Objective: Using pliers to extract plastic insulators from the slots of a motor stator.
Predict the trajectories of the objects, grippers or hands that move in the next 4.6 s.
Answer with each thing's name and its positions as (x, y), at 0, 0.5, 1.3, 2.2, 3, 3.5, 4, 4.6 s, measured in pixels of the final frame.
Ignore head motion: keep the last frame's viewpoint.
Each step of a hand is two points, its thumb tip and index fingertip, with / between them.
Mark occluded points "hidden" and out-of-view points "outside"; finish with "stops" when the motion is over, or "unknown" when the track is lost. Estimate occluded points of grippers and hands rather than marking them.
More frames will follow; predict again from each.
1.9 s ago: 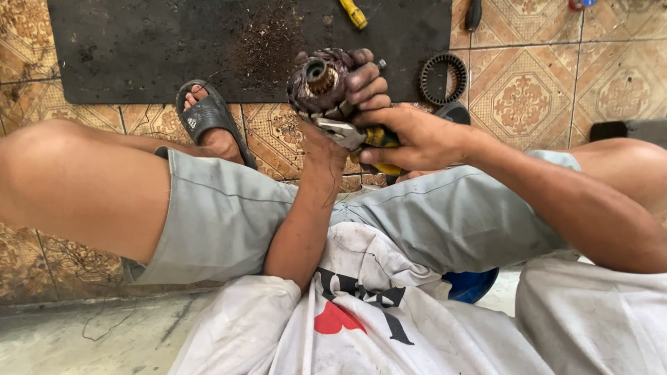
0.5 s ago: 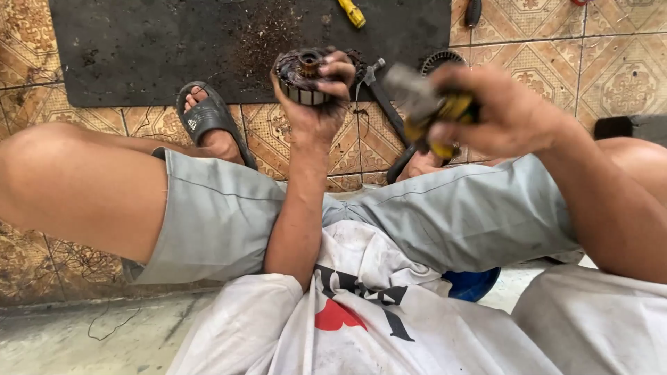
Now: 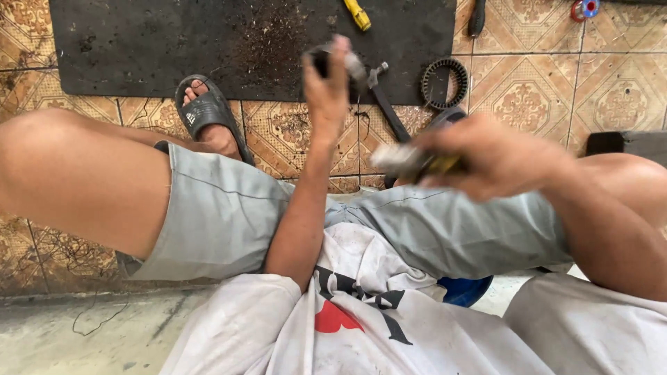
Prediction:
round motor stator with copper windings: (331, 65) (314, 83) (330, 65) (270, 57) (274, 40) (306, 51) (334, 56) (348, 49)
pliers with yellow and green handles: (417, 162) (390, 241) (455, 106) (461, 159) (445, 34) (382, 74) (404, 61) (404, 61)
left hand: (337, 45)/(348, 55) (299, 75)/(320, 66) (289, 43)/(324, 39) (251, 42)/(253, 49) (248, 33)/(258, 16) (307, 39)/(300, 42) (308, 57)/(326, 27) (342, 47)/(349, 42)
right hand: (434, 186)/(407, 152) (409, 253)/(379, 246) (480, 126)/(480, 115) (485, 180)/(459, 159) (457, 55)/(455, 20) (388, 66)/(395, 56) (360, 96)/(365, 87) (367, 79)/(382, 83)

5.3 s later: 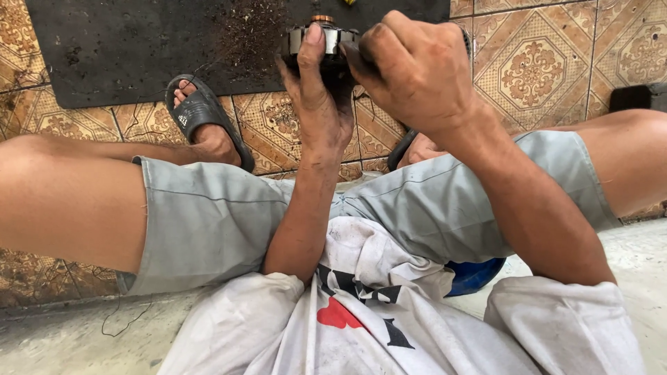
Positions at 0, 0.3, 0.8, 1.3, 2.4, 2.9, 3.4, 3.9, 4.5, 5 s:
round motor stator with copper windings: (321, 44) (321, 48) (308, 57) (256, 47) (283, 60) (286, 71) (280, 69) (292, 62) (289, 67) (245, 42)
left hand: (312, 44)/(310, 31) (308, 49)/(310, 36) (293, 55)/(296, 47) (230, 41)/(239, 32) (241, 45)/(276, 43) (246, 60)/(284, 49) (232, 62)/(276, 45) (247, 43)/(307, 32) (242, 49)/(301, 33) (209, 34)/(233, 23)
right hand: (352, 46)/(372, 48) (349, 48)/(370, 50) (330, 105)/(349, 111) (326, 115)/(341, 116) (318, 81)/(314, 60) (313, 93)/(341, 107) (314, 92)/(337, 101) (317, 98)/(342, 113) (326, 91)/(341, 99) (423, 8)/(438, 14)

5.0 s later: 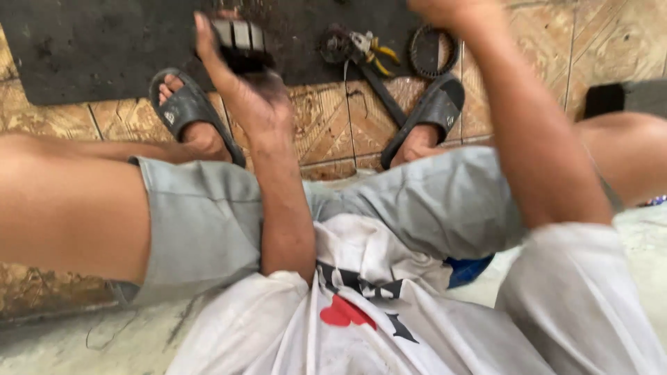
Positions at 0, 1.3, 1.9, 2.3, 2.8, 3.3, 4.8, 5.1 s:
round motor stator with copper windings: (240, 42) (292, 40) (304, 34) (314, 42) (317, 46) (312, 57) (313, 77) (322, 75)
pliers with yellow and green handles: (372, 50) (427, 113) (385, 66) (388, 66) (390, 72) (385, 94) (391, 105) (397, 85)
left hand: (201, 33)/(225, 21) (231, 37)/(290, 22) (248, 34)/(301, 22) (268, 43)/(308, 26) (278, 50)/(318, 25) (269, 59)/(333, 25) (267, 78)/(341, 20) (281, 79)/(343, 17)
right hand: (415, 1)/(429, 6) (453, 156)/(416, 123) (395, 109)/(405, 100) (391, 109)/(412, 96) (392, 107)/(407, 80) (390, 129)/(387, 116) (394, 144)/(405, 123) (399, 120)/(412, 95)

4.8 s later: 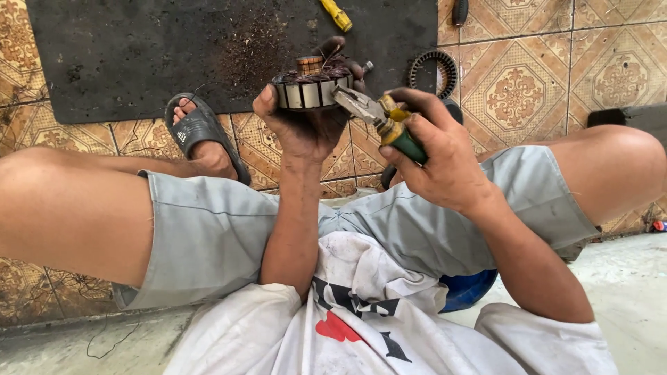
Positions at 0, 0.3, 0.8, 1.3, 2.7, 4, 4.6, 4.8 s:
round motor stator with copper windings: (312, 89) (320, 87) (326, 93) (335, 109) (330, 72) (318, 64) (325, 59) (336, 61)
pliers with yellow and green handles: (387, 120) (393, 102) (398, 117) (389, 128) (403, 92) (407, 114) (391, 110) (403, 90)
left hand: (270, 87)/(338, 40) (282, 89)/(341, 38) (296, 97)/(341, 44) (305, 123)/(357, 56) (343, 67)/(321, 48) (275, 50)/(320, 37) (280, 51)/(339, 35) (293, 52)/(342, 42)
right hand: (384, 151)/(394, 132) (390, 130)/(401, 107) (395, 142)/(407, 116) (407, 152)/(390, 155) (401, 121)/(413, 96) (419, 137)/(404, 134) (389, 137)/(399, 107) (396, 117)/(412, 92)

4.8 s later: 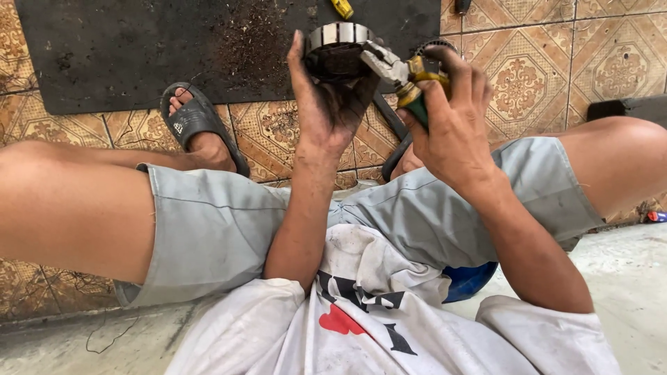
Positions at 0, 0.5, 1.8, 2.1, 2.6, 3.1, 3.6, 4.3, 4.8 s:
round motor stator with copper windings: (339, 50) (346, 51) (346, 59) (345, 60) (339, 69) (371, 77) (343, 59) (344, 71) (344, 71)
pliers with yellow and green handles: (407, 81) (413, 66) (410, 92) (406, 93) (409, 99) (432, 100) (407, 100) (413, 85) (421, 87)
left hand: (295, 40)/(345, 30) (306, 41)/(354, 33) (301, 50)/(345, 38) (296, 59)/(341, 38) (296, 58)/(353, 37) (370, 75)/(383, 47) (331, 47)/(338, 42) (358, 55)/(343, 51) (358, 53)/(342, 51)
right hand: (400, 109)/(417, 84) (406, 102)/(420, 69) (405, 119)/(414, 99) (398, 118)/(410, 104) (407, 124)/(408, 127) (444, 132)/(420, 120) (402, 126)/(417, 97) (417, 108)/(424, 78) (418, 112)/(431, 84)

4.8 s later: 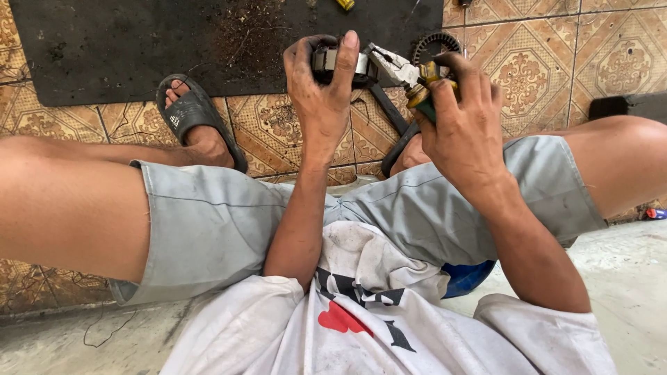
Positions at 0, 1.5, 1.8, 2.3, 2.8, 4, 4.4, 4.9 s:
round motor stator with copper windings: (341, 66) (342, 66) (349, 73) (351, 74) (349, 74) (330, 57) (334, 58) (354, 78)
pliers with yellow and green handles: (420, 82) (415, 80) (406, 90) (417, 89) (418, 85) (398, 115) (431, 88) (433, 93)
left hand: (355, 47)/(338, 45) (360, 50)/(340, 46) (369, 59)/(346, 51) (352, 51)/(346, 53) (363, 58)/(344, 53) (315, 40)/(330, 37) (294, 40)/(345, 34) (334, 55)/(355, 20)
right hand: (417, 108)/(430, 79) (422, 106)/(427, 73) (403, 120)/(418, 70) (405, 119)/(405, 80) (416, 106)/(426, 82) (395, 144)/(393, 139) (440, 116)/(416, 103) (438, 125)/(416, 108)

